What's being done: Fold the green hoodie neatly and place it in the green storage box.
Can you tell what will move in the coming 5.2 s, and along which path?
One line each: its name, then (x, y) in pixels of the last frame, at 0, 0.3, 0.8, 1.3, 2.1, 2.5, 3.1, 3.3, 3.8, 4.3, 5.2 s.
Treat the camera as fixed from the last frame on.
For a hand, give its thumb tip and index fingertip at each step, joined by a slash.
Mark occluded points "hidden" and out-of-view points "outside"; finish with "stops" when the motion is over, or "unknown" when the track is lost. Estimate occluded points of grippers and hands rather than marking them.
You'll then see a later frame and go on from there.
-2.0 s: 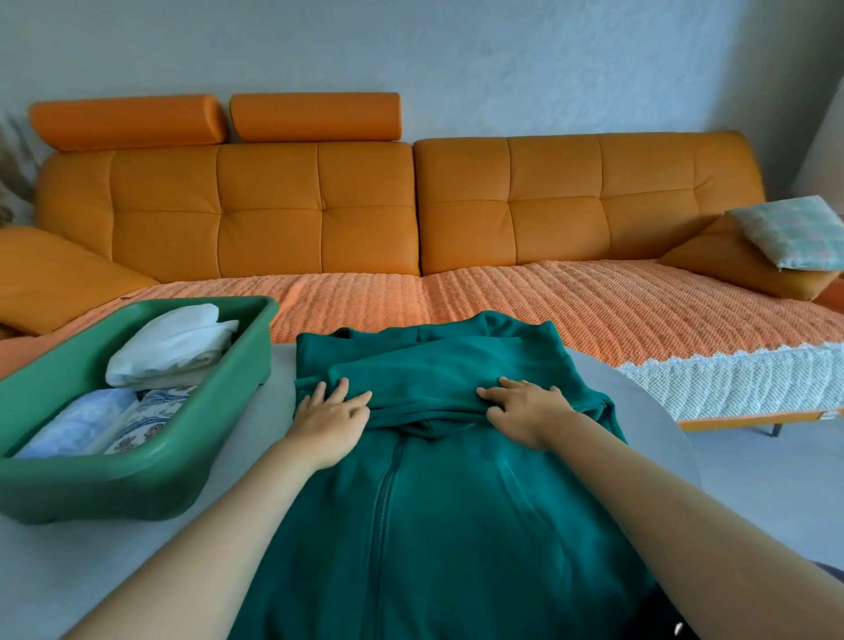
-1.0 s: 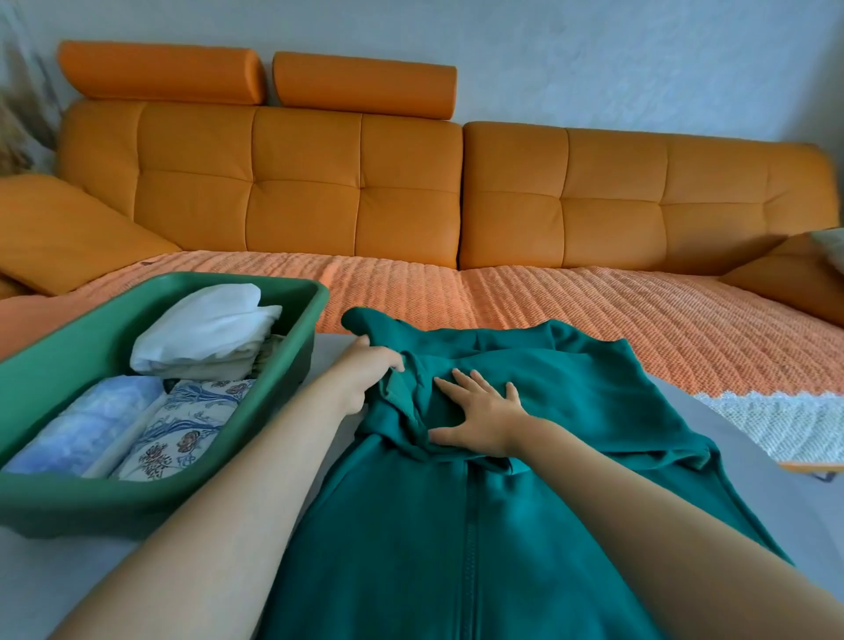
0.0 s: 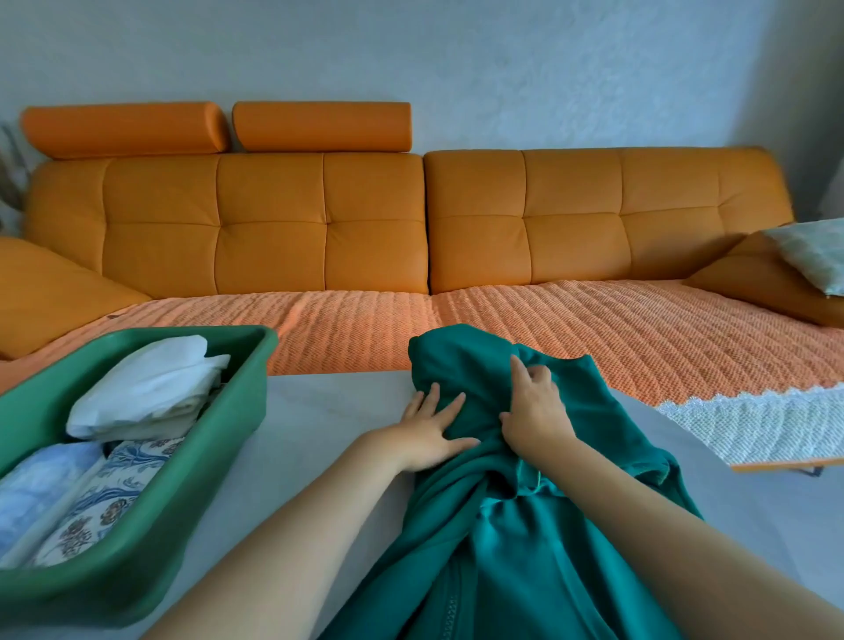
green zip hoodie: (514, 495) (515, 494) (460, 485) (430, 458) (419, 483) (444, 536) (441, 592) (468, 588) (465, 565) (461, 568) (449, 521)
left hand: (478, 440)/(460, 391) (448, 404)/(433, 377) (372, 397)/(374, 358) (389, 368)/(369, 345) (347, 418)/(340, 398) (361, 500)/(313, 489) (357, 520)/(353, 504) outside/(456, 613) (399, 633)/(401, 505) (365, 496)/(383, 491) (370, 431)/(373, 403)
right hand: (504, 409)/(512, 360) (469, 418)/(480, 392) (412, 405)/(424, 379) (383, 396)/(392, 367) (404, 407)/(414, 380) (361, 572)/(368, 515) (394, 512)/(369, 532) (414, 480)/(412, 508) (475, 595)/(488, 586) (443, 528)/(443, 528) (454, 470)/(458, 466)

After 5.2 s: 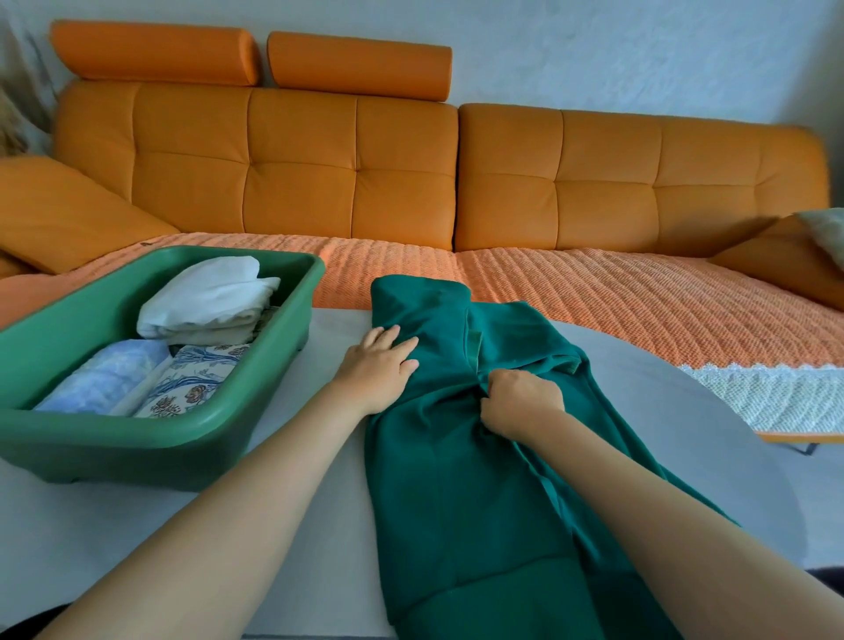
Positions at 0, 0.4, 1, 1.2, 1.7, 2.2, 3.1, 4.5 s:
green zip hoodie: (481, 442) (484, 450) (501, 461) (521, 465) (527, 466) (466, 469) (443, 416) (424, 372)
left hand: (412, 358)/(413, 335) (421, 389)/(403, 342) (477, 432)/(461, 380) (528, 454)/(496, 395) (535, 478)/(504, 407) (438, 362)/(433, 384) (493, 357)/(473, 317) (358, 301)/(353, 282)
right hand: (491, 397)/(494, 395) (445, 428)/(446, 380) (490, 427)/(483, 394) (578, 408)/(578, 387) (584, 423)/(593, 418) (466, 456)/(436, 446) (507, 343)/(487, 311) (418, 282)/(424, 257)

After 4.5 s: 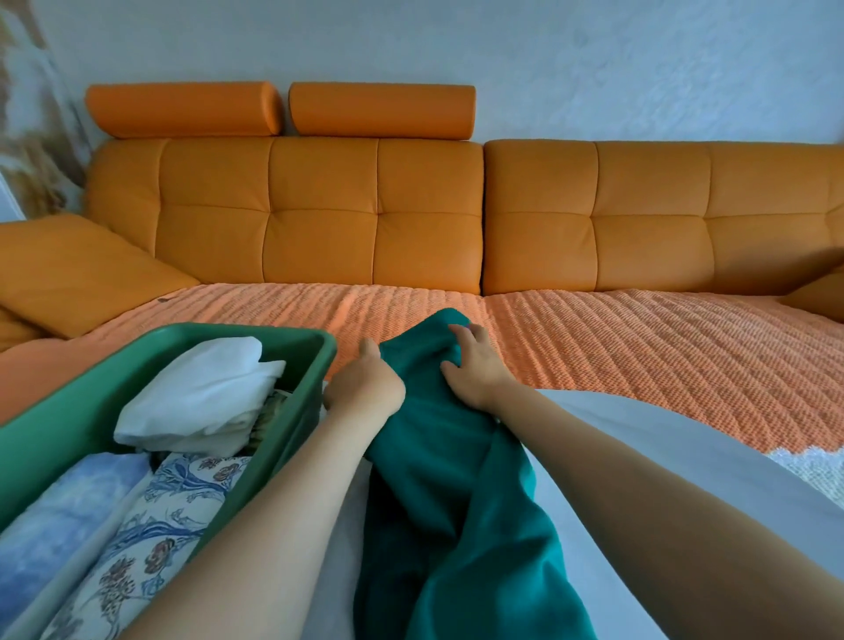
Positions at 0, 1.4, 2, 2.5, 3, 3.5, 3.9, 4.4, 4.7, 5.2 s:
green zip hoodie: (455, 475) (461, 489) (460, 555) (470, 632) outside outside outside outside outside (482, 613)
left hand: (375, 389)/(369, 361) (417, 377)/(383, 359) (357, 444)/(349, 414) (456, 548)/(404, 562) outside outside outside outside outside (415, 514)/(421, 442)
right hand: (446, 359)/(452, 326) (463, 403)/(453, 378) (496, 544)/(520, 466) outside outside outside outside outside outside (447, 596)/(432, 470)

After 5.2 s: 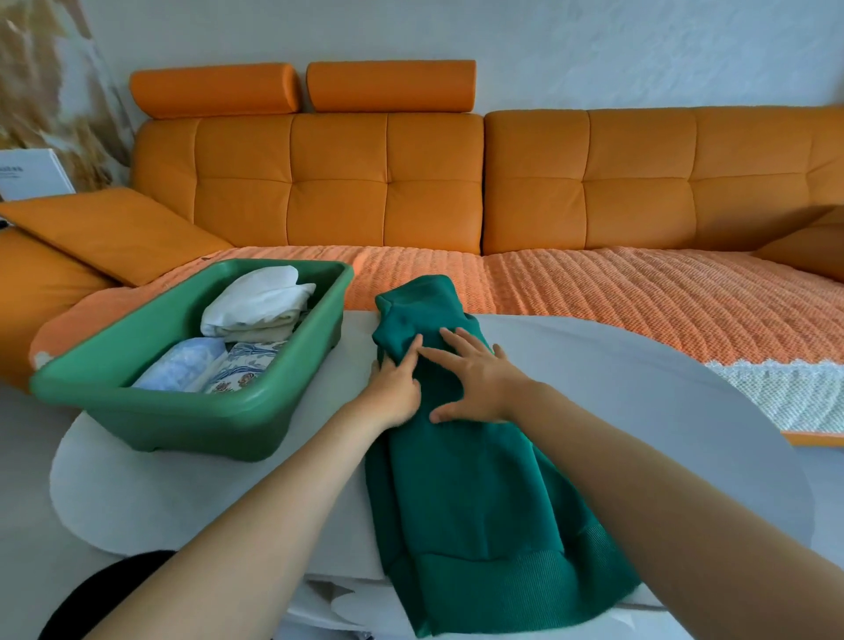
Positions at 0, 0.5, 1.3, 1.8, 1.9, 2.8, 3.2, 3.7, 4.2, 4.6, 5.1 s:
green zip hoodie: (455, 435) (451, 410) (451, 398) (450, 410) (448, 409) (449, 353) (444, 356) (447, 347) (451, 353) (447, 346) (442, 349)
left hand: (411, 379)/(416, 333) (411, 350)/(422, 308) (470, 466)/(467, 425) (397, 530)/(441, 443) (398, 514)/(442, 452) (402, 291)/(425, 271) (410, 289)/(425, 291) (422, 269)/(415, 271) (435, 309)/(436, 295) (400, 341)/(385, 330) (399, 394)/(368, 378)
right hand: (429, 415)/(422, 344) (442, 370)/(450, 326) (475, 484)/(488, 447) (503, 551)/(466, 445) (484, 541)/(453, 449) (506, 288)/(511, 266) (484, 324)/(474, 291) (502, 291)/(502, 282) (491, 311)/(504, 291) (498, 357)/(523, 367) (509, 387)/(528, 401)

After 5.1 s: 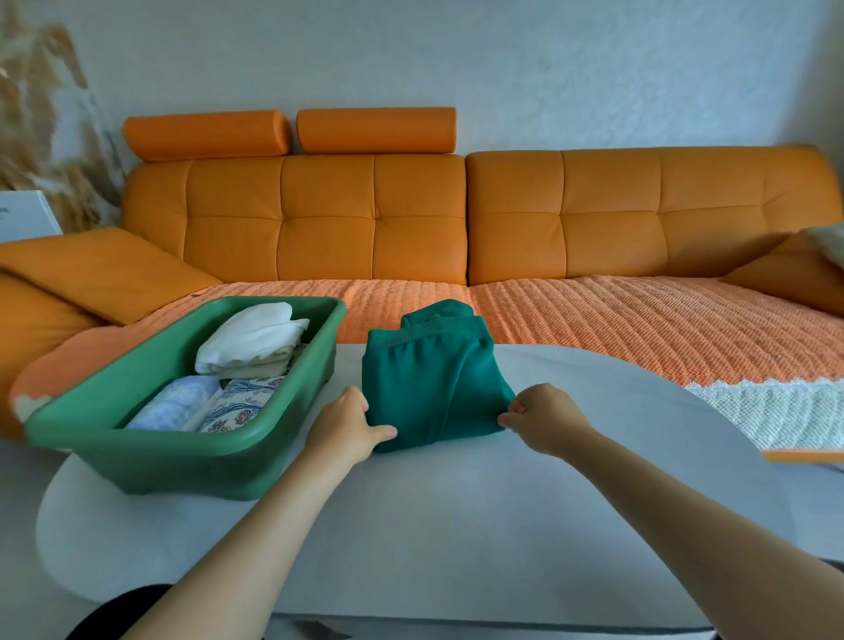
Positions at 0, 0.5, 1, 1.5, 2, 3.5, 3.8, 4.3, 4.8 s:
green zip hoodie: (435, 380) (444, 379) (450, 379) (442, 360) (483, 421) (485, 385) stops
left hand: (395, 426)/(364, 411) (398, 415)/(372, 402) (407, 426)/(395, 352) (397, 406)/(432, 376) (393, 419)/(396, 399) (470, 320)/(485, 319) (428, 332)/(428, 338) (407, 329)/(401, 345) (472, 325)/(469, 337)
right hand: (501, 416)/(520, 429) (537, 419)/(540, 427) (527, 419)/(534, 376) (485, 394)/(456, 376) (540, 395)/(522, 399) (480, 328)/(476, 330) (483, 333)/(474, 328) (477, 339)/(460, 332) (478, 339)/(467, 333)

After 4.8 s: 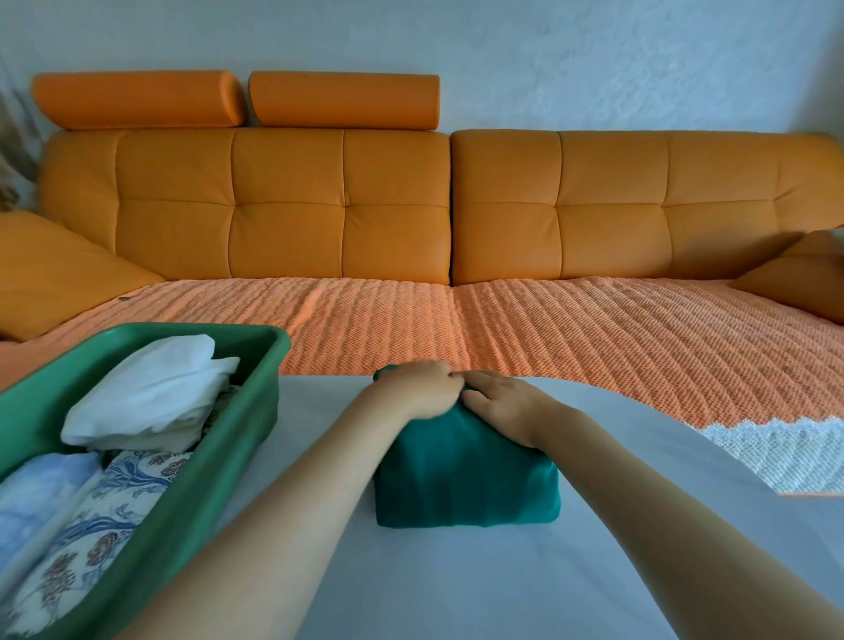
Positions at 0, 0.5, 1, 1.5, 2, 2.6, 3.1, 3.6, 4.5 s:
green zip hoodie: (464, 455) (461, 479) (425, 495) (399, 495) (353, 440) outside (27, 498) (28, 482) (60, 500)
left hand: (456, 371)/(451, 380) (435, 387)/(426, 402) (388, 422)/(324, 413) (359, 416)/(309, 418) (334, 361)/(275, 337) outside (5, 434)/(33, 371) (18, 517)/(18, 393) (22, 423)/(67, 397)
right hand: (463, 391)/(449, 377) (459, 410)/(463, 396) (442, 437)/(475, 431) (402, 456)/(445, 423) (374, 404)/(410, 371) outside/(105, 382) (36, 471)/(74, 380) (81, 581)/(68, 401) (38, 451)/(140, 393)

